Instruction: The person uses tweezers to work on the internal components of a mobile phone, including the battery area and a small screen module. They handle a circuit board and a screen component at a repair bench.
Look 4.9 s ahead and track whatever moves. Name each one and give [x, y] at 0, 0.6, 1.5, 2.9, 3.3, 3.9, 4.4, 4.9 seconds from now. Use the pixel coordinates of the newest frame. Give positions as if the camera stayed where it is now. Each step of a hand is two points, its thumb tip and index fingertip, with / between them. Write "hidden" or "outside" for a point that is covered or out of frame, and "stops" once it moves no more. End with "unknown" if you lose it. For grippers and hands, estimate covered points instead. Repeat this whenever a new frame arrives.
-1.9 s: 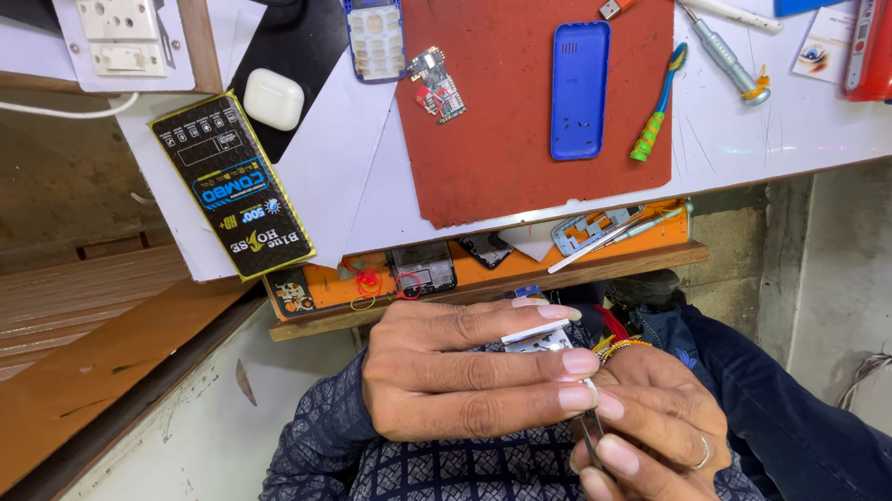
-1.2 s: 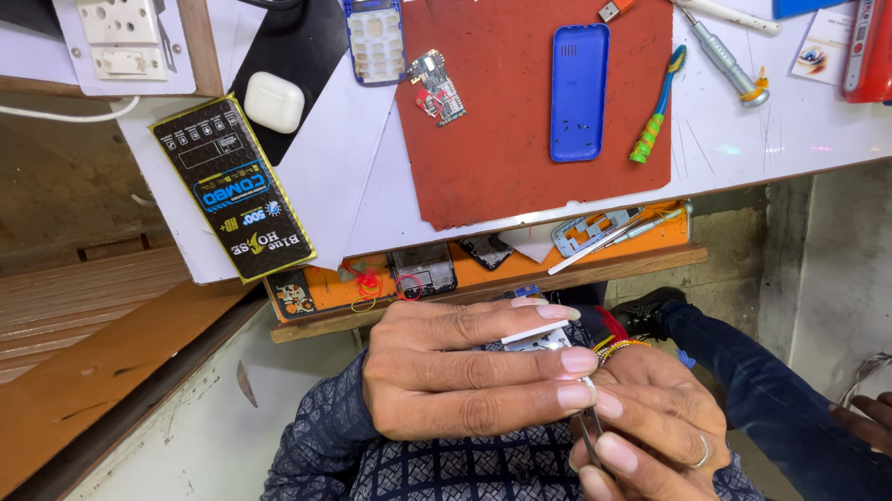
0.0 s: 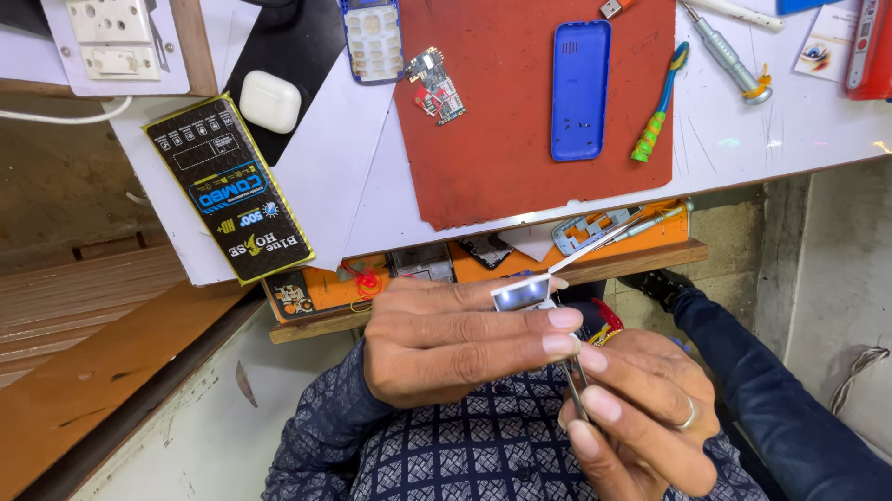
opened phone with small screen and orange battery: [527, 306] [517, 279] [512, 261] [535, 281] [508, 252] [505, 244] stops
metal tweezers: [580, 398] [573, 384] [636, 342] [712, 323] [657, 367] [611, 361] stops
left hand: [528, 344]/[560, 331] [521, 324]/[541, 291] [510, 274]/[515, 215] [539, 327]/[568, 310] [499, 293]/[526, 263] [497, 279]/[519, 242] [498, 286]/[518, 247] [499, 290]/[518, 253]
right hand: [567, 413]/[611, 401] [541, 346]/[564, 390] [583, 282]/[629, 284] [700, 330]/[702, 241] [631, 359]/[623, 312] [558, 341]/[572, 302] [544, 352]/[565, 302] [546, 367]/[568, 306]

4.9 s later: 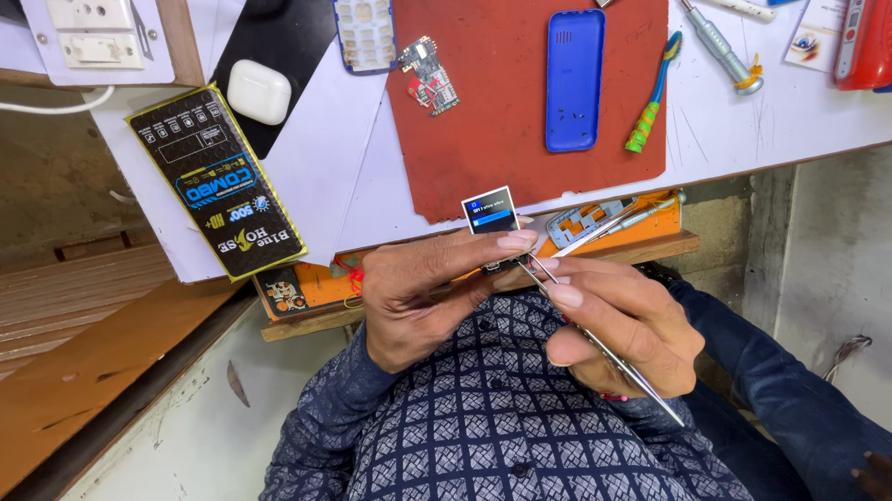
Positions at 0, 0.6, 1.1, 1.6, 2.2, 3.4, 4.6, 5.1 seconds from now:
opened phone with small screen and orange battery: [496, 234] [497, 236] [499, 237] [494, 246] [509, 278] [510, 289] [511, 285] [512, 282]
metal tweezers: [602, 344] [600, 350] [607, 355] [606, 368] [616, 399] [617, 412] [613, 408] [614, 403]
left hand: [494, 276]/[513, 237] [487, 280]/[514, 240] [492, 277]/[519, 241] [503, 289]/[521, 258] [513, 327]/[544, 301] [517, 344]/[551, 315] [523, 332]/[548, 313] [518, 339]/[546, 311]
right hand: [544, 350]/[565, 288] [540, 365]/[559, 292] [547, 368]/[565, 293] [545, 382]/[565, 310] [576, 432]/[591, 355] [576, 447]/[594, 374] [575, 442]/[591, 366] [577, 438]/[588, 363]

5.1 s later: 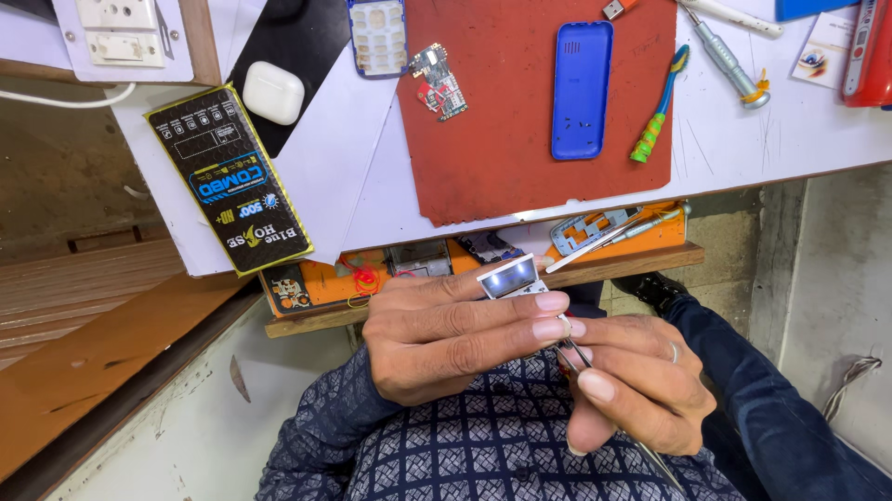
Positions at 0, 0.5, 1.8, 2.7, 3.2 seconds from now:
opened phone with small screen and orange battery: [519, 289] [520, 287] [529, 267] stops
metal tweezers: [616, 415] [617, 413] [672, 249] [659, 270] [649, 270]
left hand: [522, 346]/[551, 320] [513, 340]/[551, 316] [528, 271]/[534, 223] [525, 270]/[530, 219] [524, 263]/[530, 215]
right hand: [577, 448]/[591, 374] [575, 443]/[591, 369] [606, 243]/[632, 222] [584, 245]/[612, 240] [576, 245]/[600, 241]

